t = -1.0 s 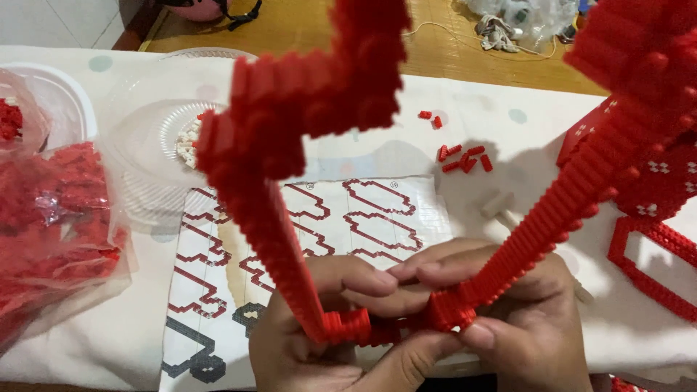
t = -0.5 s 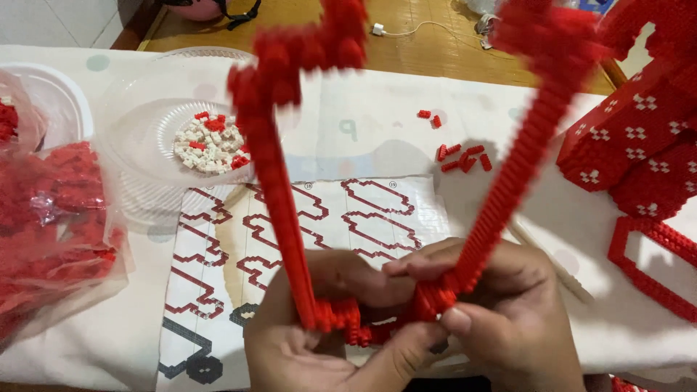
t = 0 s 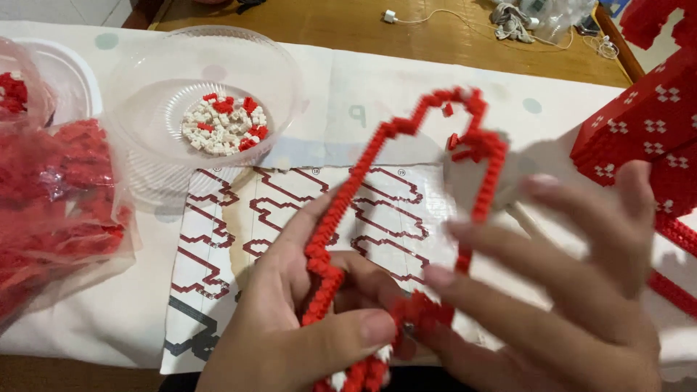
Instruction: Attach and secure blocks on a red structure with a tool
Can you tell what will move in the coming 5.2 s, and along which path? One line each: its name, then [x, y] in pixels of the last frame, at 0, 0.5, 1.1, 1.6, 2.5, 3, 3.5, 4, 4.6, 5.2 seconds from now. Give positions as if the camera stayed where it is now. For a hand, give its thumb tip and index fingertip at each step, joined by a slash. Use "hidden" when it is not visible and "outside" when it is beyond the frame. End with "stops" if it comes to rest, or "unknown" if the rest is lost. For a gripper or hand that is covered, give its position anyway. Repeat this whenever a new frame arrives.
red block outline frame: [403, 223] [428, 311] [417, 302] [445, 300] [453, 287] [455, 297] [456, 288] [438, 285] [440, 286] [407, 246]
left hand: [388, 321]/[368, 193] [411, 360]/[436, 340] [416, 375]/[421, 318] [430, 363]/[429, 316] [416, 295]/[428, 316] [454, 336]/[429, 313] [447, 330]/[425, 306] [440, 332]/[418, 304] [394, 328]/[424, 289] [426, 319]/[440, 296]
right hand: [426, 311]/[441, 283] [508, 328]/[449, 308] [408, 355]/[430, 304] [420, 331]/[440, 312] [441, 319]/[421, 313] [434, 307]/[442, 308] [433, 306]/[436, 298] [465, 324]/[454, 298] [491, 340]/[449, 305] [440, 301]/[440, 280]

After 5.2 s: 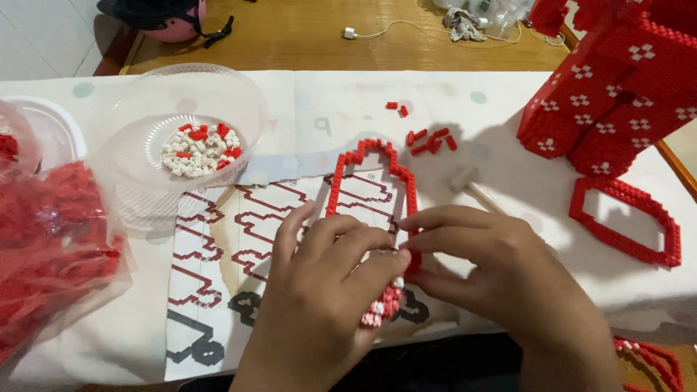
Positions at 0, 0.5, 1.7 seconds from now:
red block outline frame: [372, 226] [363, 219] [369, 211]
small cream mallet: [489, 204] [489, 204] [515, 209]
left hand: [395, 285]/[400, 260] [386, 296]/[379, 269] [402, 288]/[394, 263]
right hand: [410, 272]/[407, 253] [489, 241]/[498, 214] [465, 216]/[470, 223]

